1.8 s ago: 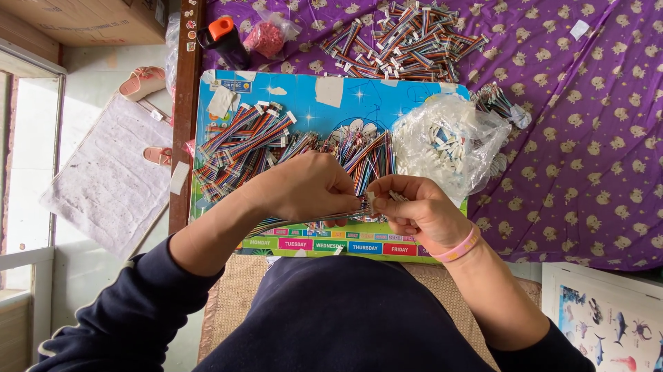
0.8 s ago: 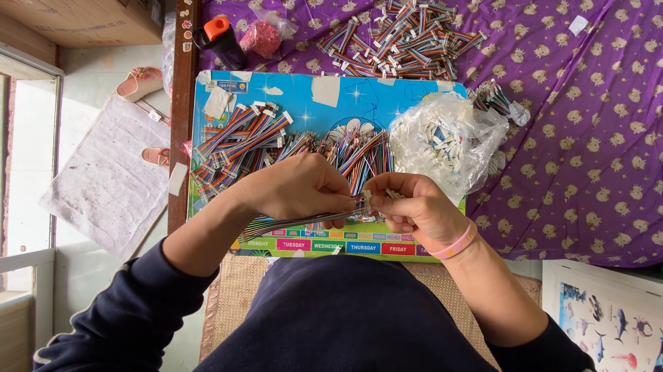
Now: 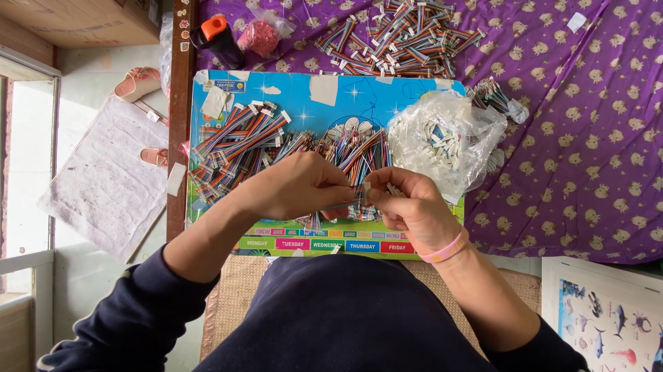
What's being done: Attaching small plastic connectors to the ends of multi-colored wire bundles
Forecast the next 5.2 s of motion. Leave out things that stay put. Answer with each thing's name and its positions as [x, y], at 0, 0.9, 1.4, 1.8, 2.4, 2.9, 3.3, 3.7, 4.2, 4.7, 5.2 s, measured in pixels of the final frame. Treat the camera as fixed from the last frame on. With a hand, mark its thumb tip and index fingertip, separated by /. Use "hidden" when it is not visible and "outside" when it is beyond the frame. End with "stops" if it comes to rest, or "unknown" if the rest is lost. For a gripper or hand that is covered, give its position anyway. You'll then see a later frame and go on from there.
multi-colored wire bundle: [309, 210] [308, 196] [303, 190] [253, 127] stops
multi-colored wire bundle: hidden hidden hidden hidden [355, 171] [362, 112] [355, 107] [349, 118] [356, 182] [347, 186] [348, 190]
small white plastic connector: [367, 188] [358, 185] [351, 178] [291, 115] stops
left hand: [352, 191]/[349, 214] [351, 191]/[340, 207] [342, 184]/[340, 194] [317, 159]/[307, 156] [353, 158]/[350, 167] [381, 157]/[386, 170] [377, 147]/[385, 166] [365, 123]/[371, 138] [382, 147]/[380, 154] [378, 155]/[378, 161] [381, 158]/[378, 168]
right hand: [369, 196]/[365, 189] [357, 191]/[356, 184] [355, 182]/[351, 180] [370, 158]/[365, 165] [360, 189]/[354, 200] [372, 170]/[374, 176] [368, 168]/[372, 176] [369, 178]/[374, 189] [375, 128]/[367, 137] [378, 131]/[371, 143] [377, 130]/[377, 148]

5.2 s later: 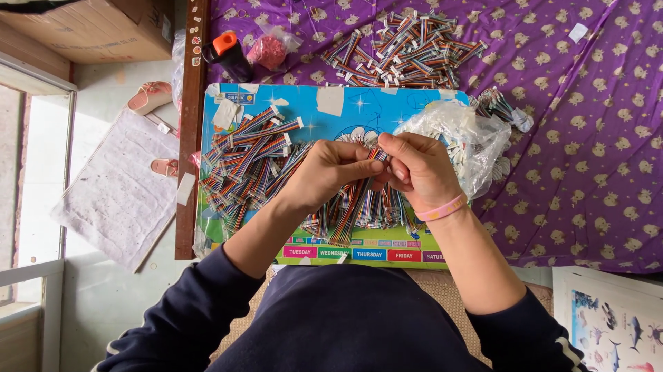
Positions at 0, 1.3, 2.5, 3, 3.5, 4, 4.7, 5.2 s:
multi-colored wire bundle: [355, 196] [341, 200] [329, 199] [318, 204] [314, 204] [313, 207] [314, 211] [313, 218]
small white plastic connector: hidden hidden [376, 168] [372, 173] [370, 178] [369, 181] [373, 185] [365, 200]
left hand: [387, 165]/[384, 174] [375, 171]/[379, 176] [369, 183]/[373, 186] [362, 193]/[362, 196] [359, 198]/[359, 198] [359, 200]/[356, 201] [364, 202]/[363, 207] [360, 215]/[356, 222]
right hand: [382, 138]/[383, 155] [375, 169]/[366, 158] [381, 168]/[373, 169] [375, 178]/[364, 169] [380, 185]/[366, 175] [376, 190]/[366, 181] [378, 194]/[371, 187] [368, 208]/[363, 202]

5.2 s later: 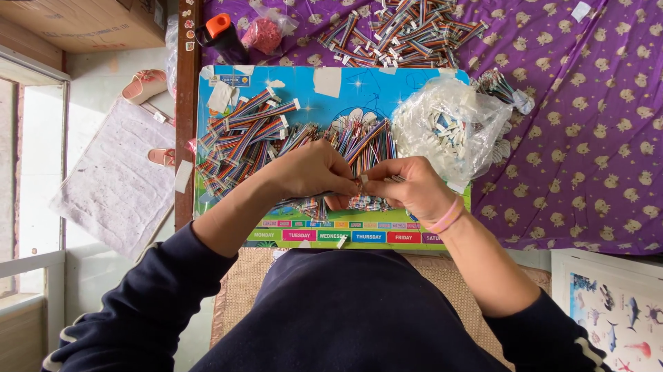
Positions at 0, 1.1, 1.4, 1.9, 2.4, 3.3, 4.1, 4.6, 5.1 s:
multi-colored wire bundle: [311, 196] [312, 154] [310, 145] [315, 148] [317, 157] [265, 118] stops
multi-colored wire bundle: hidden hidden hidden hidden hidden hidden [354, 135] [351, 151] [352, 186]
small white plastic connector: [364, 181] [368, 147] [371, 142] [374, 147] [370, 152] [299, 102] stops
left hand: [358, 192]/[354, 200] [355, 144]/[352, 154] [355, 152]/[343, 153] [361, 160]/[346, 161] [356, 162]/[350, 163] [345, 160]/[343, 167] [367, 139]/[367, 158] [358, 108]/[366, 119] [384, 160]/[379, 170]
right hand: [367, 187]/[362, 181] [368, 155]/[365, 148] [372, 148]/[370, 142] [378, 154]/[372, 149] [371, 162]/[365, 155] [382, 182]/[386, 192] [364, 190]/[367, 203] [369, 194]/[364, 205] [378, 132]/[368, 140]

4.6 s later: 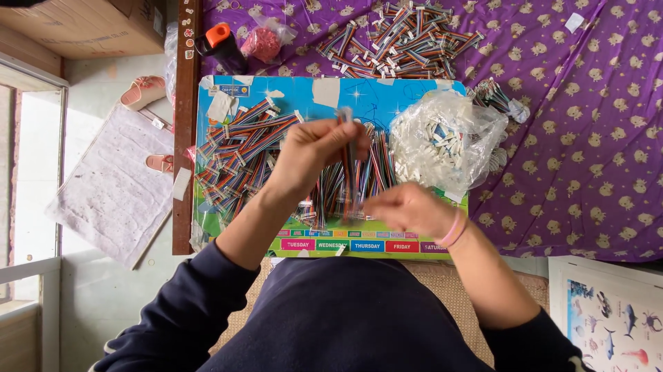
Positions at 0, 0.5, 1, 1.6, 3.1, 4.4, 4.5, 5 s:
multi-colored wire bundle: [350, 165] [349, 197] [351, 192] [342, 189] [330, 203] [310, 204] stops
left hand: [357, 124]/[365, 134] [382, 174]/[378, 184] [383, 170]/[379, 181] [378, 169]/[375, 178] [373, 191]/[371, 197] [360, 203]/[358, 206] [362, 201]/[358, 205] [360, 205]/[357, 212]
right hand: [368, 207]/[362, 217] [377, 146]/[367, 154] [383, 138]/[386, 174] [381, 141]/[379, 173] [377, 187]/[367, 164] [376, 194]/[370, 182] [378, 190]/[372, 179] [366, 200]/[365, 195]

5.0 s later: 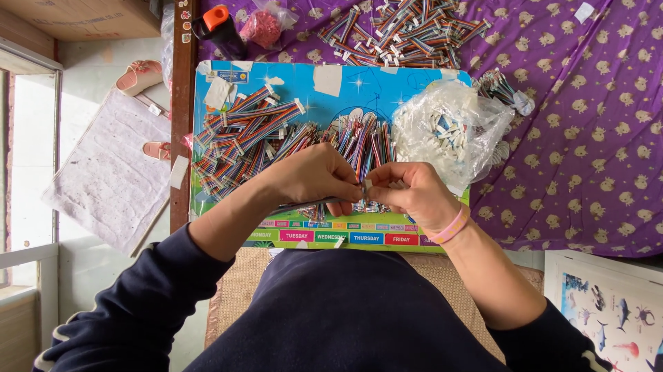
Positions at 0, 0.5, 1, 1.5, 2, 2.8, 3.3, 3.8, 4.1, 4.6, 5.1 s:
multi-colored wire bundle: [313, 203] [315, 195] [319, 176] [257, 110] [261, 118] stops
multi-colored wire bundle: hidden hidden hidden hidden [364, 162] [384, 119] [358, 130] [345, 197] [347, 205] [345, 202] [331, 187]
small white plastic connector: [368, 186] [368, 187] [368, 171] [294, 110] [301, 106] stops
left hand: [361, 199]/[358, 205] [359, 195]/[352, 210] [358, 178]/[350, 199] [296, 131]/[297, 121] [357, 182]/[342, 181] [377, 169]/[367, 174] [376, 153]/[368, 175] [383, 148]/[380, 159] [388, 166]/[383, 182] [377, 166]/[366, 183] [360, 154]/[363, 163]
right hand: [367, 193]/[366, 187] [364, 192]/[359, 190] [364, 184]/[365, 176] [358, 181]/[363, 184] [366, 182]/[364, 186] [373, 179]/[361, 182] [366, 190]/[373, 207] [396, 154]/[380, 159] [380, 142]/[369, 145] [380, 141]/[367, 148] [386, 156]/[370, 140]

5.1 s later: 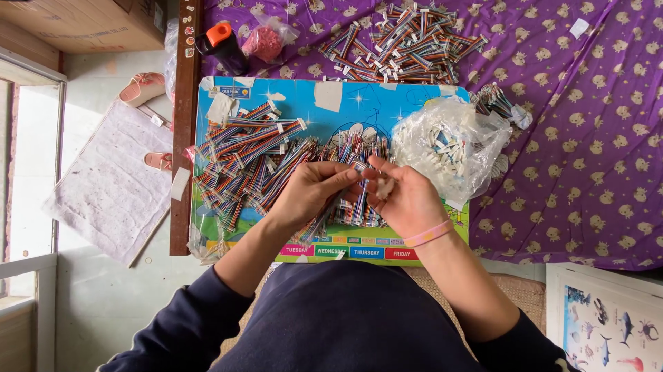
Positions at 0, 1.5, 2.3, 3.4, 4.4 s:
multi-colored wire bundle: [331, 205] [318, 227] [308, 222] stops
small white plastic connector: [384, 188] [367, 199] [369, 205] [368, 202] [369, 195]
left hand: [360, 172]/[363, 181] [365, 221]/[364, 224] [358, 220]/[357, 224] [357, 218]/[358, 222] [363, 213]/[358, 220]
right hand: [387, 173]/[370, 157] [378, 203]/[367, 195] [380, 210]/[369, 199] [375, 205]/[368, 198] [373, 200]/[371, 195]

